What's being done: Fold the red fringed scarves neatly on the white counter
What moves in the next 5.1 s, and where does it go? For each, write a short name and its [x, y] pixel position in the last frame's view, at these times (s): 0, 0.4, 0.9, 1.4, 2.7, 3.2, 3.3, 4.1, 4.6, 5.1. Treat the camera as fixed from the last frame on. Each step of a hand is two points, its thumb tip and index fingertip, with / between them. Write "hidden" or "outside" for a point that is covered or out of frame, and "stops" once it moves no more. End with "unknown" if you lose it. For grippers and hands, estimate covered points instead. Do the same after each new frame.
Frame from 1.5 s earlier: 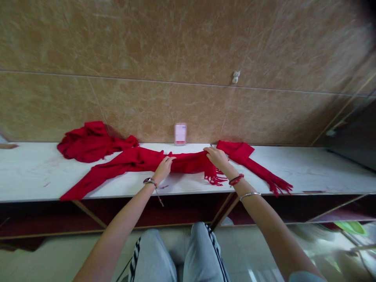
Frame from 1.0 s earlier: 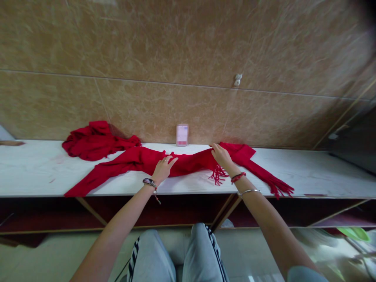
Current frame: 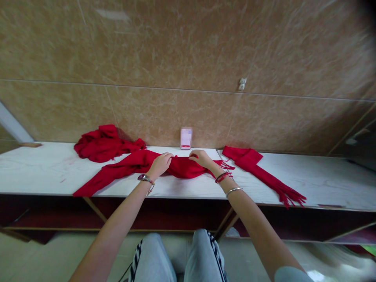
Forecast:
red fringed scarf: [147, 161] [146, 160] [170, 159] [169, 156] [169, 156] [169, 155] stops
left hand: [171, 158]/[175, 158] [167, 153]/[170, 153] [171, 143]/[173, 145] [181, 134]/[182, 136] [177, 138]/[180, 140] [177, 138]/[179, 141] [179, 140]/[181, 141] [180, 143]/[180, 144] [177, 141]/[182, 143] [174, 141]/[179, 142]
right hand: [190, 157]/[188, 158] [201, 160]/[199, 161] [203, 143]/[202, 144] [184, 141]/[181, 136] [185, 140]/[184, 141] [185, 142]/[183, 136] [186, 140]/[184, 140] [193, 135]/[191, 136] [187, 143]/[181, 141] [188, 144]/[185, 135]

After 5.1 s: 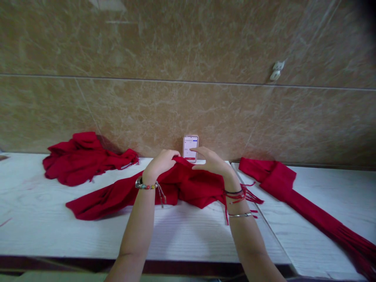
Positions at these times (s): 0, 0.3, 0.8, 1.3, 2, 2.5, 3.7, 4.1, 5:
red fringed scarf: [170, 183] [172, 183] [174, 182] [175, 181] [179, 181] [183, 182] [189, 180] stops
left hand: [173, 160]/[181, 162] [175, 161]/[182, 162] [177, 159]/[180, 160] [183, 159]/[185, 161] [182, 160]/[184, 163] [179, 160]/[185, 162] [176, 158]/[179, 160] [179, 157]/[182, 159] [178, 161]/[179, 166]
right hand: [195, 165]/[190, 151] [182, 169]/[183, 161] [192, 159]/[187, 157] [187, 165]/[184, 159] [191, 159]/[187, 159] [191, 164]/[186, 152] [202, 145]/[199, 145] [190, 159]/[184, 158] [204, 159]/[198, 152]

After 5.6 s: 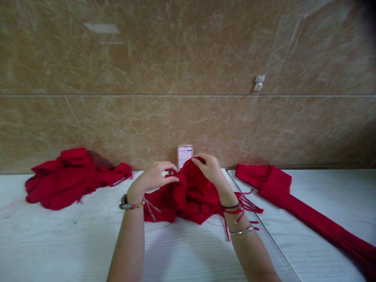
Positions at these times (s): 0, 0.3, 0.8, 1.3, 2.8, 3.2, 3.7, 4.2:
left hand: [180, 177]/[177, 176] [164, 165]/[165, 167] [186, 179]/[187, 174] [155, 160]/[161, 160] [168, 170]/[172, 164] [169, 158]/[171, 153] [169, 161]/[168, 154] [168, 163]/[170, 151]
right hand: [191, 161]/[188, 163] [207, 150]/[204, 153] [197, 153]/[195, 155] [213, 147]/[210, 149] [232, 143]/[227, 145] [196, 167]/[190, 151] [198, 155]/[196, 155] [209, 148]/[208, 149]

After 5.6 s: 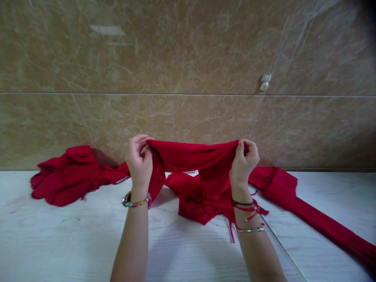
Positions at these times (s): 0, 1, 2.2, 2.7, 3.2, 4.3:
red fringed scarf: [203, 172] [199, 189] stops
left hand: [148, 151]/[151, 140] [180, 175]/[180, 177] [173, 169]/[170, 171] [186, 172]/[181, 174] [182, 180]/[184, 177] [191, 171]/[193, 169]
right hand: [240, 142]/[236, 143] [226, 143]/[225, 144] [215, 146]/[212, 149] [215, 145]/[213, 148] [223, 143]/[220, 146] [211, 148]/[209, 151]

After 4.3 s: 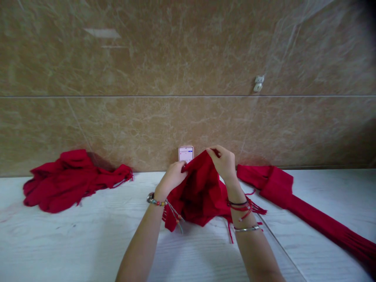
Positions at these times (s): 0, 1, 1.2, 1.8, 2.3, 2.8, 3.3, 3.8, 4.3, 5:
red fringed scarf: [197, 190] [194, 196] [198, 194] [203, 193] [202, 192] [196, 194] [198, 195] [198, 193] stops
left hand: [189, 172]/[191, 170] [187, 176]/[189, 176] [179, 179]/[181, 180] [201, 178]/[201, 176] [204, 177]/[201, 172] [176, 172]/[179, 174] [184, 170]/[184, 174] [183, 171]/[182, 171] [188, 175]/[192, 173] [189, 167]/[189, 167]
right hand: [208, 149]/[206, 152] [191, 174]/[186, 172] [199, 162]/[195, 164] [208, 152]/[207, 154] [210, 150]/[209, 152] [208, 171]/[205, 171] [196, 165]/[193, 167] [203, 155]/[201, 158] [204, 152]/[203, 154] [199, 157]/[197, 159]

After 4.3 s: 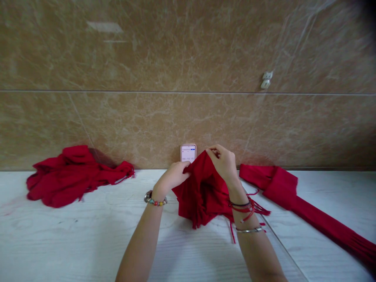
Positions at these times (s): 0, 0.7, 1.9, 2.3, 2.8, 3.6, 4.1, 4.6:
red fringed scarf: [201, 190] [199, 191] [196, 189] [195, 193] [195, 194] [193, 193] [193, 194] [189, 190]
left hand: [191, 173]/[194, 171] [191, 165]/[192, 165] [168, 162]/[168, 164] [187, 171]/[190, 168] [183, 172]/[185, 167] [180, 170]/[184, 171] [183, 174]/[186, 172] [171, 162]/[173, 163]
right hand: [208, 150]/[206, 152] [202, 156]/[200, 157] [196, 166]/[192, 166] [196, 165]/[190, 165] [192, 166]/[189, 167] [195, 167]/[190, 167] [199, 169]/[189, 168] [192, 171]/[190, 171]

